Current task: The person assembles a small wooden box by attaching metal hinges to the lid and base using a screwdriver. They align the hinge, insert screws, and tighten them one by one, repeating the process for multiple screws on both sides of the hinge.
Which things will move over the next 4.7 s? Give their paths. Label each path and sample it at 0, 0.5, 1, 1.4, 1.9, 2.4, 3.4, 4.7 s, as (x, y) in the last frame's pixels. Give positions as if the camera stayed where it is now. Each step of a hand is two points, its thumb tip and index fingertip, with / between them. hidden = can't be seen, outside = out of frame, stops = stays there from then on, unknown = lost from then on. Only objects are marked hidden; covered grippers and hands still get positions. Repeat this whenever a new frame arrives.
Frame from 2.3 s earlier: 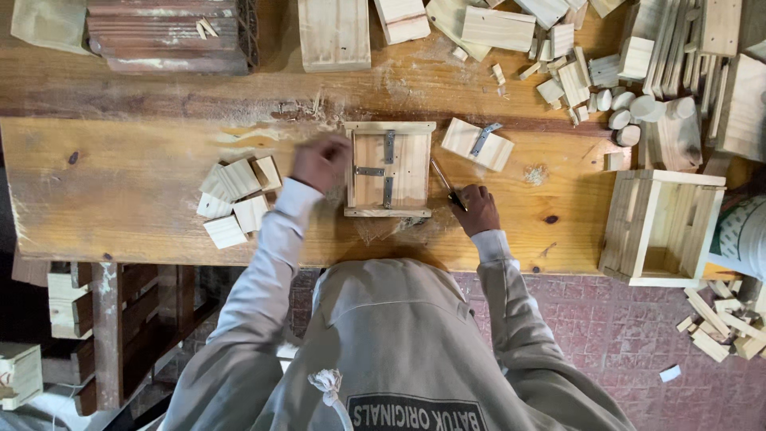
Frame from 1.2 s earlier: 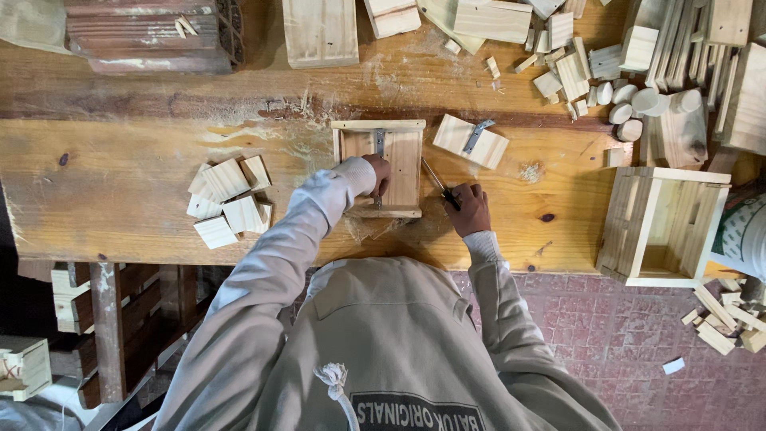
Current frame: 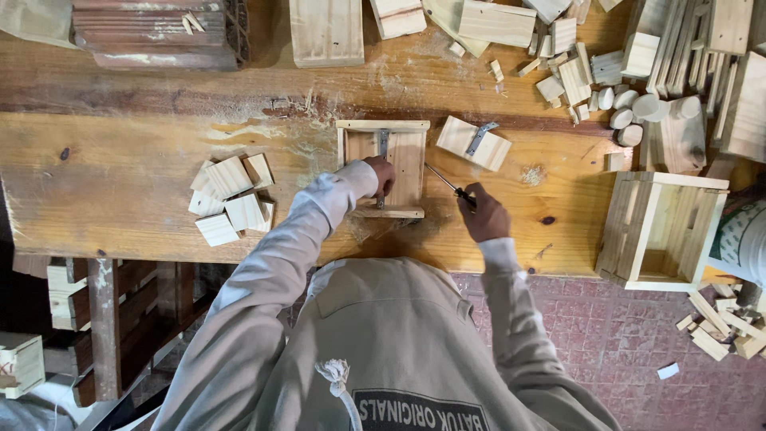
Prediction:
black and yellow screwdriver: (458, 192) (407, 195) (396, 195) hidden hidden hidden hidden hidden
left hand: (377, 198)/(384, 195) (378, 194)/(387, 197) (383, 190)/(386, 198) (384, 174)/(384, 177) (382, 188)/(391, 189) (396, 207)/(387, 190) (392, 210)/(389, 193) (393, 206)/(381, 204)
right hand: (460, 202)/(468, 195) (426, 204)/(416, 194) (418, 201)/(405, 196) (391, 205)/(380, 201) (383, 204)/(387, 200) (380, 197)/(383, 189) (393, 212)/(398, 206) (378, 207)/(401, 217)

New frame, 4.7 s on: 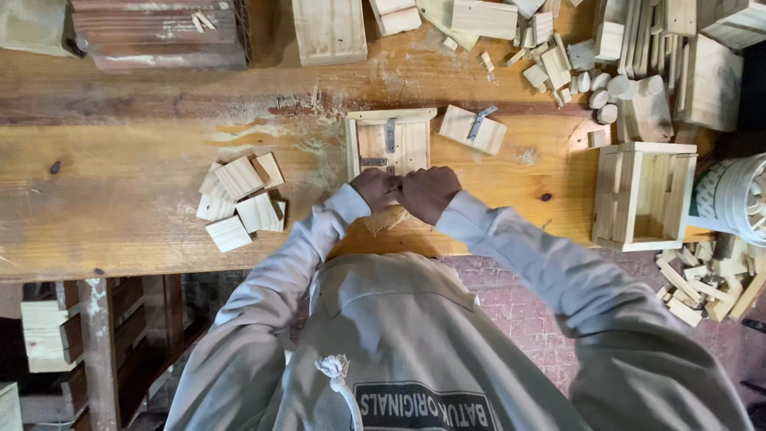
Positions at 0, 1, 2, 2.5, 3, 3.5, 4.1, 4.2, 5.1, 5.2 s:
left hand: (403, 194)/(390, 193) (403, 198)/(397, 193) (349, 93)/(357, 87) (321, 130)/(333, 133) (332, 150)/(321, 136) (327, 144)/(314, 129) (416, 143)/(396, 152) (412, 146)/(396, 154) (417, 156)/(399, 159) (422, 148)/(417, 149)
right hand: (397, 190)/(417, 199) (393, 194)/(411, 192) (418, 192)/(427, 190) (428, 169)/(432, 172) (420, 153)/(424, 160) (414, 152)/(422, 152) (417, 143)/(419, 122) (418, 148)/(418, 136) (406, 145)/(428, 149) (417, 137)/(439, 148)

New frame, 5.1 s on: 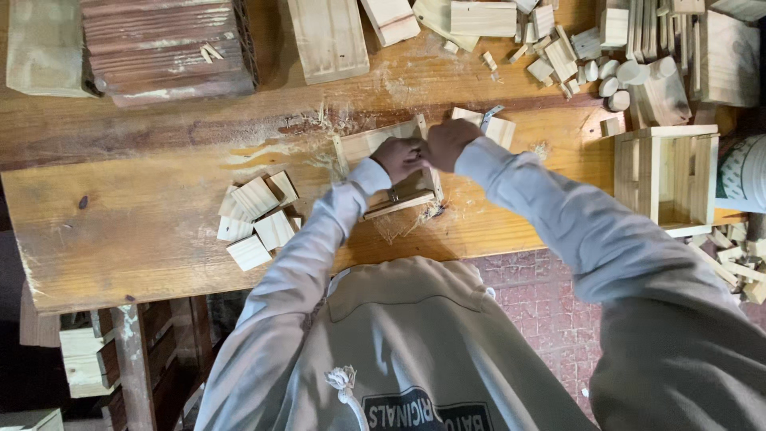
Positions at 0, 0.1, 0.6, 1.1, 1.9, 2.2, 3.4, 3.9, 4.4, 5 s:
black and yellow screwdriver: hidden hidden hidden hidden hidden (433, 158) (452, 158) (451, 157) (449, 158) (435, 152)
left hand: (427, 161)/(409, 166) (431, 153)/(426, 155) (426, 162)/(421, 162) (421, 158)/(414, 164) (432, 160)/(426, 156) (313, 115)/(315, 115) (392, 158)/(393, 160) (389, 152)/(385, 157) stops
right hand: (415, 152)/(437, 153) (425, 143)/(447, 152) (422, 156)/(440, 157) (425, 163)/(426, 154) (430, 150)/(444, 156) (457, 151)/(462, 158) (482, 154)/(473, 173) (480, 153)/(475, 174) (478, 153)/(471, 174) (446, 147)/(445, 146)

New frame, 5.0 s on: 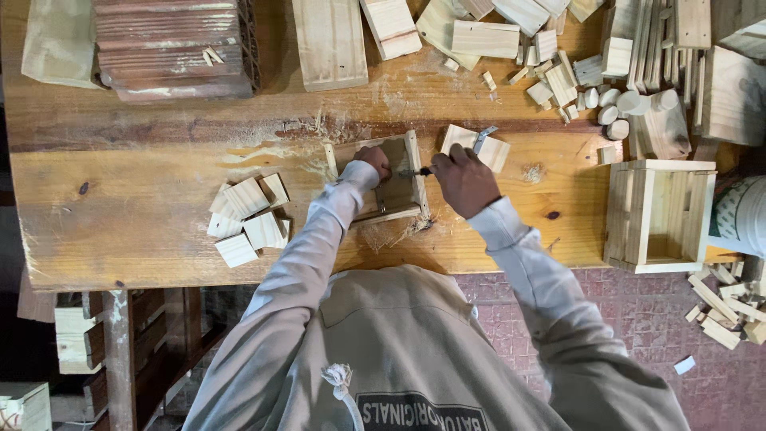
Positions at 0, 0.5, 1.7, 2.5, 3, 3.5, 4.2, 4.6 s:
black and yellow screwdriver: (424, 171) (409, 173) (401, 176) hidden hidden hidden hidden hidden
left hand: (385, 168)/(380, 171) (385, 173)/(382, 171) (390, 180)/(386, 181) (393, 170)/(392, 170) (388, 187)/(386, 182) (380, 177)/(368, 182) (388, 175)/(369, 185) (399, 171)/(386, 178)
right hand: (435, 167)/(435, 166) (417, 169)/(424, 171) (408, 171)/(418, 176) (401, 177)/(402, 174) (395, 175)/(398, 175) (380, 187)/(383, 171) (385, 178)/(387, 165) (398, 175)/(406, 163)

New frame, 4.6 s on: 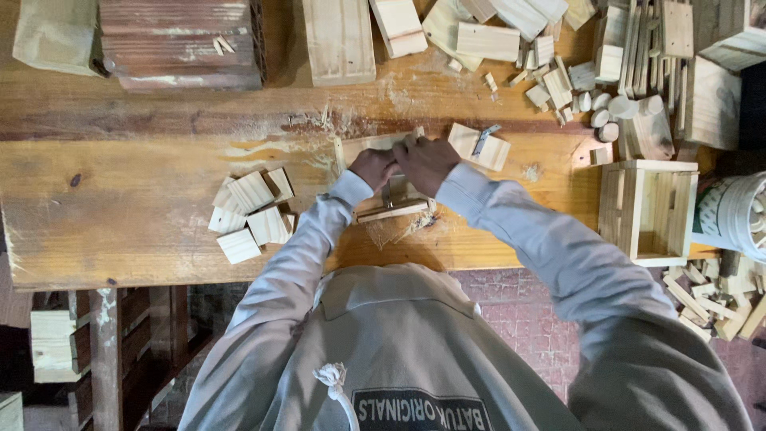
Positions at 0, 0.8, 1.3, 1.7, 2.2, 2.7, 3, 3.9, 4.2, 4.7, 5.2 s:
black and yellow screwdriver: hidden hidden hidden hidden hidden hidden hidden (474, 173) (449, 197) (442, 190) (442, 190)
wooden panel with metal hinge: (478, 147) (478, 147) (478, 147) (478, 147) (478, 147) (478, 147) (478, 147) (478, 147) (478, 147) (471, 141) (467, 112)
left hand: (403, 163)/(390, 170) (395, 173)/(383, 178) (393, 176)/(386, 176) (398, 164)/(388, 168) (406, 167)/(386, 179) (381, 172)/(373, 176) (379, 165)/(373, 178) (352, 173)/(329, 157) (352, 168)/(333, 155) (341, 163)/(330, 154) (395, 135)/(395, 116)
right hand: (406, 165)/(413, 154) (403, 167)/(411, 167) (401, 176)/(411, 175) (405, 176)/(411, 164) (400, 163)/(415, 172) (388, 172)/(394, 175) (379, 156)/(381, 143) (487, 185)/(482, 178) (450, 204)/(459, 201) (466, 158)/(471, 119) (456, 113)/(468, 95)

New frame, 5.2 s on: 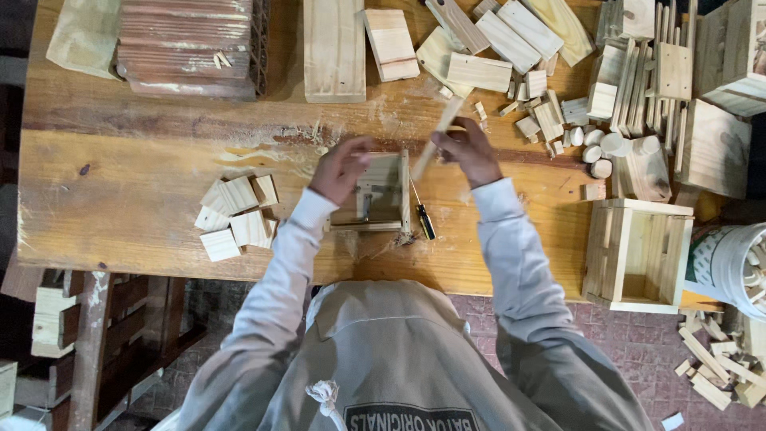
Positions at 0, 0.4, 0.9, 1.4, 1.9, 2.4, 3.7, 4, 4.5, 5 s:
wooden panel with metal hinge: (437, 138) (382, 122) (373, 138) (373, 146) (373, 152) stops
left hand: (361, 153)/(363, 136) (366, 128)/(374, 118) (363, 145)/(368, 139) (368, 150)/(366, 151) (362, 153)/(372, 143) stops
right hand: (427, 138)/(444, 122) (370, 115)/(370, 124) (386, 132)/(388, 137) (388, 148)/(385, 139) (395, 163)/(401, 144) (395, 157)/(392, 142) (375, 209)/(370, 188) (378, 206)/(372, 193) stops

